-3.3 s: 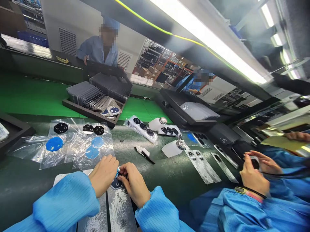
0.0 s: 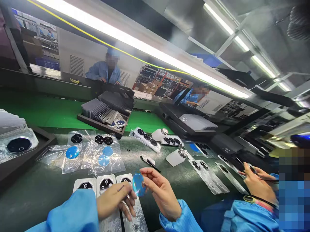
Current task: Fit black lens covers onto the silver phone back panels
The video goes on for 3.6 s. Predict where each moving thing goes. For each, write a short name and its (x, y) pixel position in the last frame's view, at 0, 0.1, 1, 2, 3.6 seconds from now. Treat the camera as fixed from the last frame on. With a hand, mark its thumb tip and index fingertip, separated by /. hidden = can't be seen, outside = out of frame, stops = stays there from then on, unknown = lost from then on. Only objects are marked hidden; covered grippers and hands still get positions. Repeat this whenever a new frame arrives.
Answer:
round blue protective film: (139, 184) (127, 194) (117, 167) (110, 154) (110, 154)
small white cleaning wipe: (149, 160) (149, 160) (149, 160) (149, 160) (144, 166)
left hand: (130, 181)/(137, 200) (125, 170)/(138, 200) (126, 215)/(122, 202) (137, 223)/(135, 218) unknown
right hand: (143, 176)/(139, 172) (139, 184)/(133, 179) (118, 163)/(118, 164) (132, 176)/(129, 177) (150, 165)/(147, 164)

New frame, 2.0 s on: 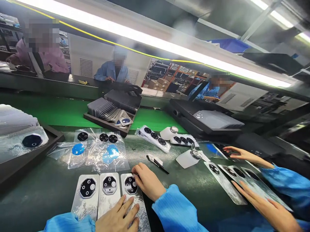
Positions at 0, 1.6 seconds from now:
small white cleaning wipe: (156, 159) (149, 165)
right hand: (136, 175)/(133, 176) (154, 164)/(151, 163)

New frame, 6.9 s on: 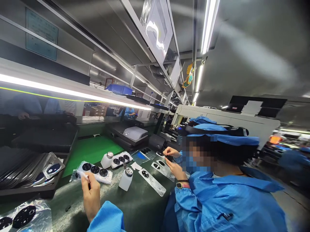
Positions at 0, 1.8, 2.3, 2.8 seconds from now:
small white cleaning wipe: (84, 175) outside outside outside
right hand: (103, 173)/(101, 170) outside outside outside

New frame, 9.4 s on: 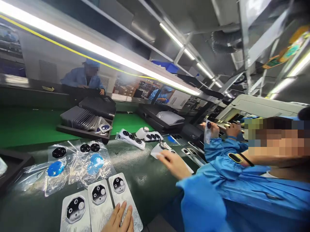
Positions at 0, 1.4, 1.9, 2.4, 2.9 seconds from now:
small white cleaning wipe: (156, 154) (126, 191) stops
right hand: (152, 160)/(153, 157) (131, 190)/(128, 195) stops

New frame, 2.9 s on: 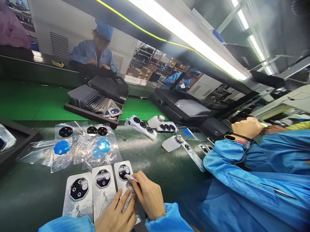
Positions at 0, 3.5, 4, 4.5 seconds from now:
small white cleaning wipe: (130, 178) hidden hidden (133, 159)

